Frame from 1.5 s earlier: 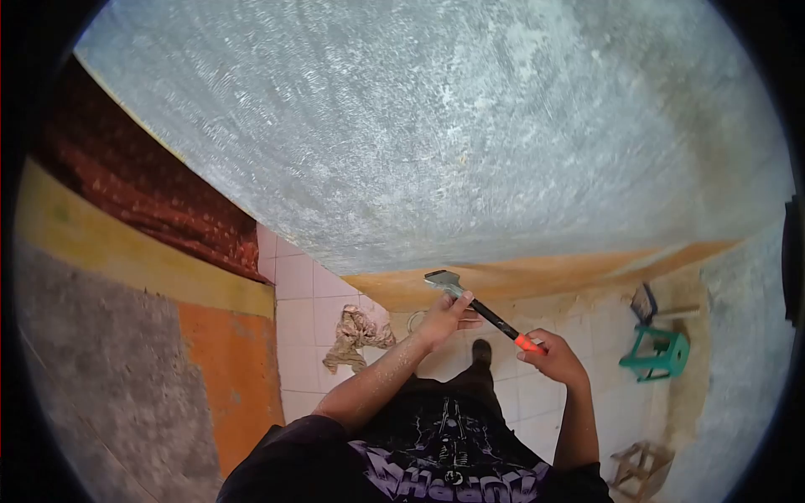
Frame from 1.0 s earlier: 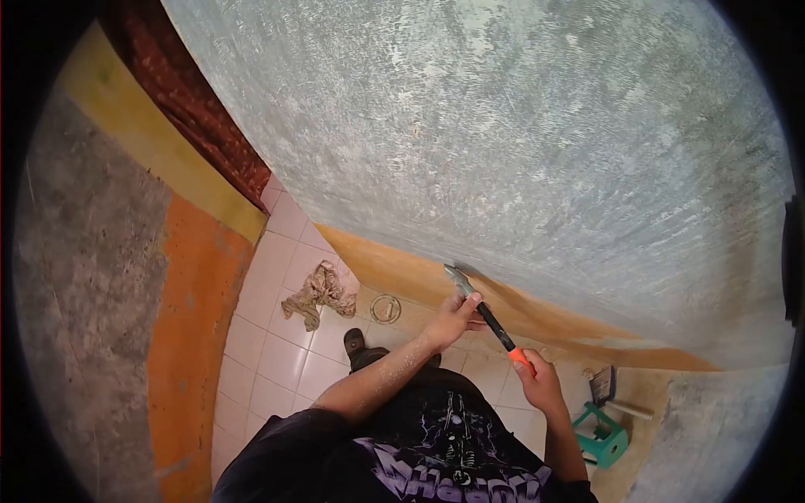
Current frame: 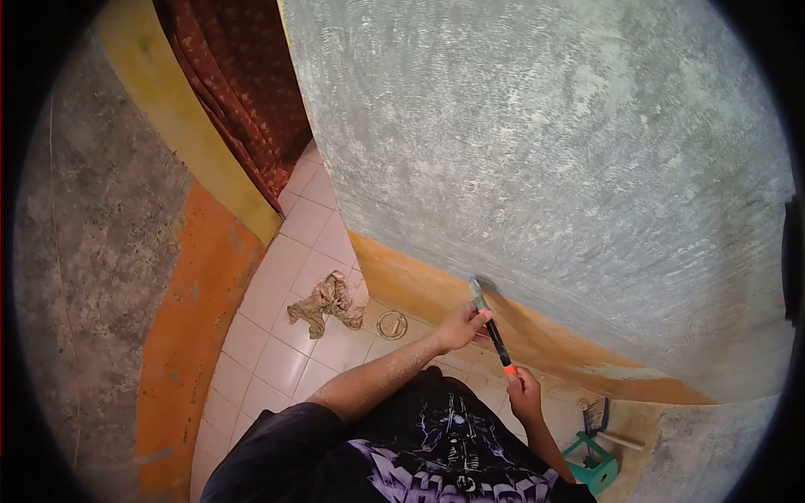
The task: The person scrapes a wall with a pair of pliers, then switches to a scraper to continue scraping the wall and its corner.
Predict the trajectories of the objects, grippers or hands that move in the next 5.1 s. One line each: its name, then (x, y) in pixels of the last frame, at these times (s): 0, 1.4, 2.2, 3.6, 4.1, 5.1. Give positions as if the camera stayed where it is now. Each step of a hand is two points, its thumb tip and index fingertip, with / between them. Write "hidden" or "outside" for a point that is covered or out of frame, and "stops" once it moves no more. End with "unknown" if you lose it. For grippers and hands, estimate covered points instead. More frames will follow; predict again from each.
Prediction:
long scraper with black and orange handle: (492, 329) (444, 311) (410, 291) (580, 370) (571, 367) (560, 366)
left hand: (489, 312)/(488, 316) (440, 293)/(443, 295) (399, 265)/(407, 266) (574, 350)/(580, 348) (563, 340)/(576, 340) (565, 344)/(563, 345)
right hand: (509, 376)/(506, 373) (462, 357)/(462, 356) (430, 337)/(435, 338) (590, 394)/(582, 402) (578, 391)/(570, 398) (569, 396)/(561, 404)

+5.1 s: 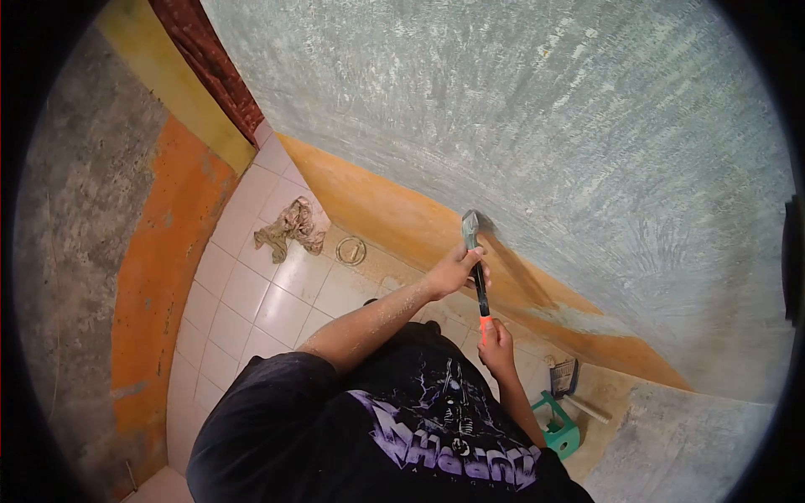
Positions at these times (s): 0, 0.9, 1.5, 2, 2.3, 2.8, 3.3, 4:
long scraper with black and orange handle: (479, 279) (468, 268) (469, 278) (475, 277) (456, 265) (447, 260) (435, 256) (447, 261)
left hand: (480, 248)/(483, 254) (469, 241)/(468, 251) (473, 250)/(470, 258) (479, 251)/(475, 260) (459, 238)/(458, 250) (446, 229)/(446, 242) (437, 229)/(436, 239) (448, 233)/(447, 245)
right hand: (492, 320)/(485, 330) (480, 313)/(473, 324) (479, 322)/(470, 336) (484, 322)/(475, 335) (467, 311)/(459, 323) (457, 306)/(452, 318) (447, 303)/(440, 316) (460, 304)/(456, 319)

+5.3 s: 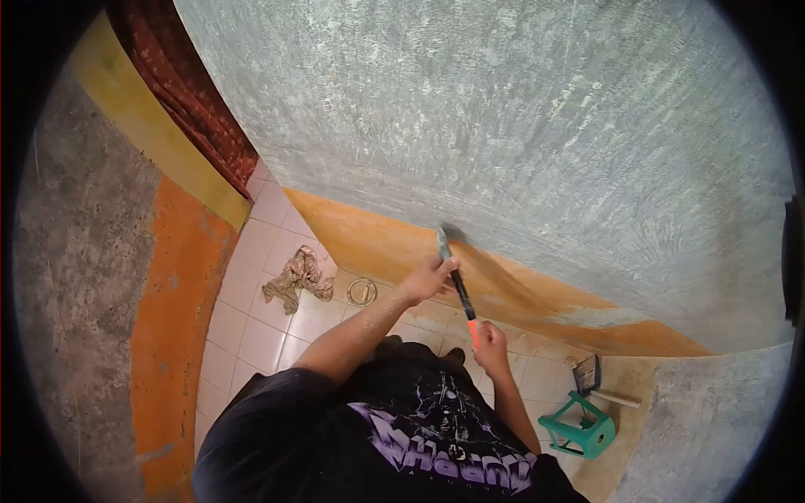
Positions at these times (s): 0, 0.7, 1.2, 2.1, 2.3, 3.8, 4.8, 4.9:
long scraper with black and orange handle: (459, 285) (473, 292) (467, 285) (456, 283) (461, 283) (442, 276) (471, 292) (474, 293)
left hand: (456, 258)/(457, 270) (469, 260)/(472, 268) (467, 260)/(466, 269) (456, 264)/(455, 271) (458, 263)/(456, 270) (435, 252)/(438, 261) (472, 261)/(471, 268) (475, 261)/(473, 269)
right hand: (477, 324)/(473, 339) (485, 334)/(476, 336) (477, 330)/(473, 333) (470, 329)/(469, 333) (476, 328)/(474, 333) (458, 317)/(460, 318) (484, 335)/(474, 341) (490, 334)/(479, 342)

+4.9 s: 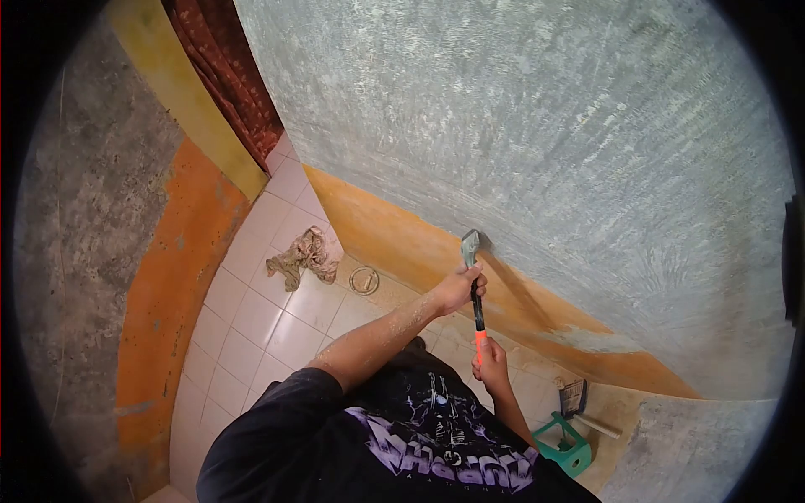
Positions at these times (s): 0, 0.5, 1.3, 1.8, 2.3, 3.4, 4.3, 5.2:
long scraper with black and orange handle: (475, 296) (450, 274) (437, 266) (434, 265) (421, 259) (380, 239) (350, 225) (334, 215)
left hand: (481, 264)/(478, 271) (436, 234)/(446, 244) (432, 235)/(436, 251) (428, 235)/(431, 251) (419, 229)/(423, 244) (379, 210)/(383, 224) (349, 198)/(355, 212) (332, 188)/(338, 200)
right hand: (484, 338)/(473, 344) (465, 312)/(460, 321) (453, 314)/(450, 322) (446, 314)/(445, 324) (435, 309)/(434, 317) (393, 286)/(398, 296) (360, 272)/(364, 284) (343, 256)/(348, 271)

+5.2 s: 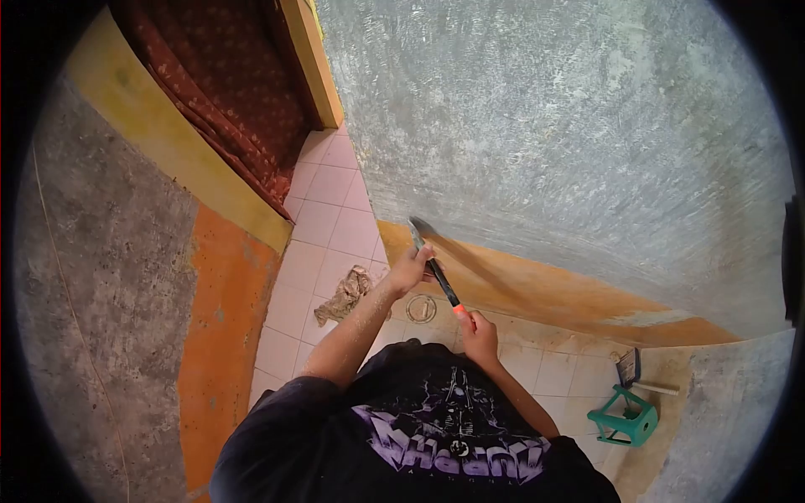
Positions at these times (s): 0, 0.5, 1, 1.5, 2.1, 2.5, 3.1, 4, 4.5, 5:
long scraper with black and orange handle: (439, 273) (432, 270) (485, 289) (472, 280) (451, 273) (447, 271) (449, 277) (420, 270) (424, 271) (443, 278)
left hand: (429, 244)/(433, 254) (424, 243)/(428, 253) (482, 262)/(482, 269) (467, 256)/(468, 257) (444, 250)/(446, 258) (443, 251)/(441, 256) (441, 254)/(443, 263) (415, 248)/(418, 257) (421, 252)/(423, 262) (437, 256)/(438, 267)
right hand: (463, 314)/(467, 325) (456, 313)/(460, 324) (506, 326)/(500, 337) (494, 317)/(496, 329) (477, 310)/(478, 322) (474, 310)/(475, 325) (472, 316)/(473, 333) (446, 312)/(448, 328) (447, 316)/(447, 330) (461, 321)/(461, 336)

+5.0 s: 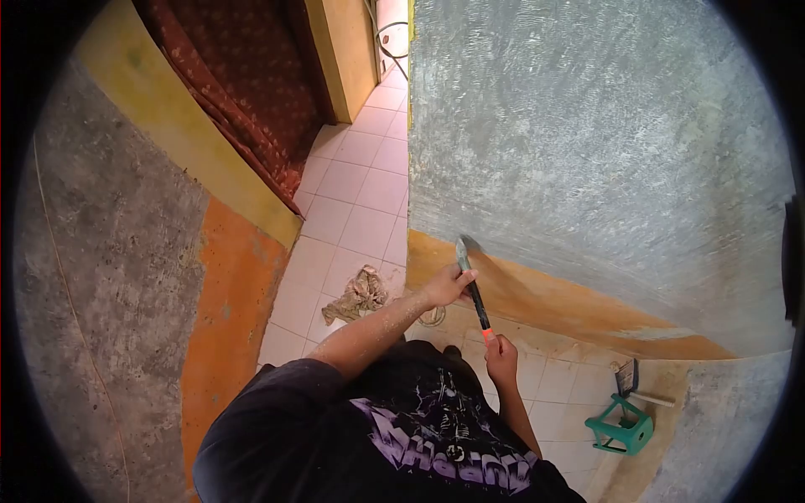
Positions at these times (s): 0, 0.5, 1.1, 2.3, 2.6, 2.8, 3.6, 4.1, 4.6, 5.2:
long scraper with black and orange handle: (474, 292) (444, 280) (453, 285) (450, 285) (459, 289) (435, 280) (443, 284) (426, 275) (439, 280) (433, 281)
left hand: (471, 270)/(469, 280) (442, 258)/(443, 268) (451, 263)/(449, 272) (452, 269)/(448, 273) (457, 272)/(453, 276) (437, 262)/(434, 270) (443, 268)/(437, 273) (431, 255)/(429, 261) (440, 263)/(432, 270) (435, 264)/(424, 270)
right hand: (489, 335)/(488, 349) (466, 322)/(468, 335) (468, 328)/(468, 341) (465, 330)/(462, 345) (472, 333)/(469, 348) (458, 323)/(458, 339) (458, 330)/(454, 345) (448, 320)/(448, 337) (457, 325)/(456, 340) (449, 325)/(449, 340)

